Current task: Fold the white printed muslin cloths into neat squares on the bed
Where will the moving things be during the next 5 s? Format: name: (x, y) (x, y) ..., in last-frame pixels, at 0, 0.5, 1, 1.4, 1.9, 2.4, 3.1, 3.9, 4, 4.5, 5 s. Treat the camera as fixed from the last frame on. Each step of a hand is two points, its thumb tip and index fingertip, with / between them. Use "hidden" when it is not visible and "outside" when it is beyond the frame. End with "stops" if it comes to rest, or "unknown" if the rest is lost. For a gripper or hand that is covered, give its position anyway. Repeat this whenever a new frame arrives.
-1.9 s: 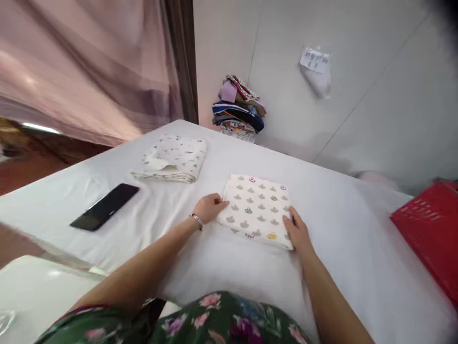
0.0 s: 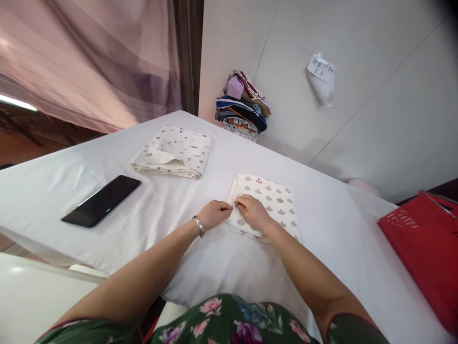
left hand: (231, 211)/(233, 217) (228, 213)/(230, 217) (233, 215)/(221, 221) stops
right hand: (239, 205)/(232, 204) (237, 208)/(230, 208) (234, 208)/(228, 206) (242, 199)/(234, 198) (243, 192)/(238, 188) (239, 186)/(237, 184) (242, 185)/(240, 185) (241, 183)/(240, 180) (240, 183)/(239, 180) (234, 180)/(240, 180) (246, 180)/(240, 176)

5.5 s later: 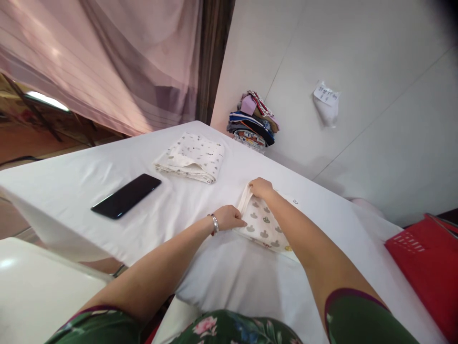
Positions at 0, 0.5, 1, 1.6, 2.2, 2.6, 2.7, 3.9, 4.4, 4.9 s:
left hand: (246, 224)/(233, 225) (246, 224)/(233, 224) (245, 225)/(233, 225) (245, 224)/(233, 225) (248, 224)/(234, 224) (242, 219)/(233, 220) (241, 215)/(232, 217) (244, 232)/(240, 233) (246, 233)/(232, 230) (246, 233)/(234, 232)
right hand: (253, 188)/(249, 188) (256, 193)/(252, 189) (251, 186)/(247, 186) (253, 186)/(252, 182) (248, 201)/(247, 192) (254, 200)/(249, 194) (253, 209)/(249, 201) (246, 232)/(243, 216) (259, 217)/(251, 210) (252, 209)/(243, 209)

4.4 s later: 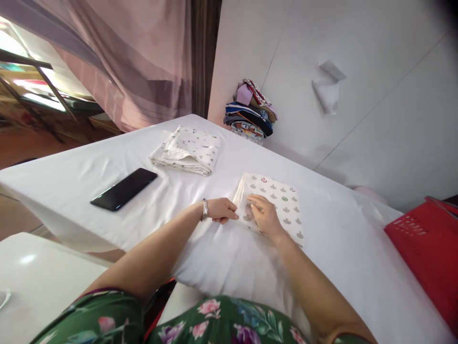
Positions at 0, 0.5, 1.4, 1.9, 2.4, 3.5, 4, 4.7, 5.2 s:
left hand: (240, 220)/(227, 218) (240, 221)/(229, 220) (239, 221)/(228, 220) (239, 221)/(228, 220) (239, 222)/(228, 221) (241, 209)/(228, 217) (238, 209)/(227, 219) (240, 208)/(239, 211) (239, 207)/(240, 211)
right hand: (254, 205)/(245, 198) (247, 198)/(239, 198) (246, 195)/(242, 199) (245, 197)/(237, 199) (247, 197)/(241, 199) (241, 198)/(234, 198) (240, 198)/(238, 180) (241, 188)/(243, 176) (245, 187)/(246, 178)

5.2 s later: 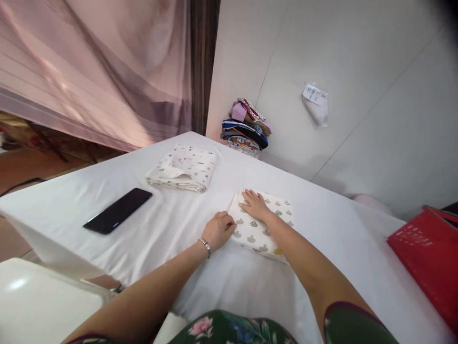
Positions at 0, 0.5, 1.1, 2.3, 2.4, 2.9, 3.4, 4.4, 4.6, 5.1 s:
white muslin cloth with gray mouse-head print: (260, 222) (261, 221) (263, 220) (279, 234) (278, 234) (274, 234) (271, 235) (264, 212) stops
left hand: (234, 225)/(234, 228) (236, 216)/(231, 207) (243, 208)/(234, 206) (243, 209)/(240, 209) (242, 209)/(239, 209) (261, 206)/(252, 202) (261, 208)/(250, 206) (246, 198)/(239, 195) (245, 197)/(238, 197) unknown
right hand: (240, 203)/(242, 193) (289, 222)/(294, 212) (286, 224)/(289, 214) (271, 260)/(267, 240) (267, 264)/(263, 244) (312, 245)/(315, 231) (312, 242)/(316, 229) (281, 221)/(282, 212) (270, 225)/(271, 211) (299, 232)/(300, 226)

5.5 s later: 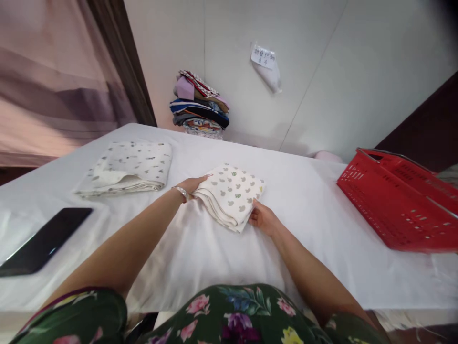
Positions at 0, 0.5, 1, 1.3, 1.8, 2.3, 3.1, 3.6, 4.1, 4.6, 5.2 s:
white muslin cloth with gray mouse-head print: (231, 193) (241, 200) stops
right hand: (253, 200)/(249, 203) (271, 205)/(275, 196) (263, 226)/(259, 225) (263, 223)/(258, 223) (261, 219)/(260, 223) (262, 219)/(261, 223) (258, 225)/(257, 221) (264, 222)/(258, 219) (266, 217)/(258, 216) (263, 220)/(260, 220) (258, 224)/(254, 223)

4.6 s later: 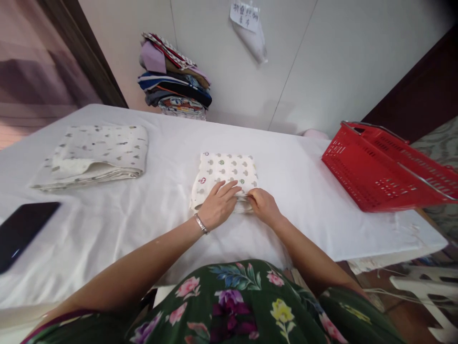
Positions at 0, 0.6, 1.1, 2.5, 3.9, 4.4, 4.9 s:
left hand: (234, 201)/(236, 204) (233, 203)/(234, 205) (221, 200)/(225, 201) (213, 193)/(218, 196) (215, 206)/(219, 193) (204, 174)/(200, 166) (209, 173)/(202, 165)
right hand: (250, 198)/(247, 198) (245, 202)/(241, 202) (246, 203)/(242, 202) (248, 201)/(243, 197) (242, 200)/(237, 194) (237, 199)/(234, 188) (241, 183)/(241, 173)

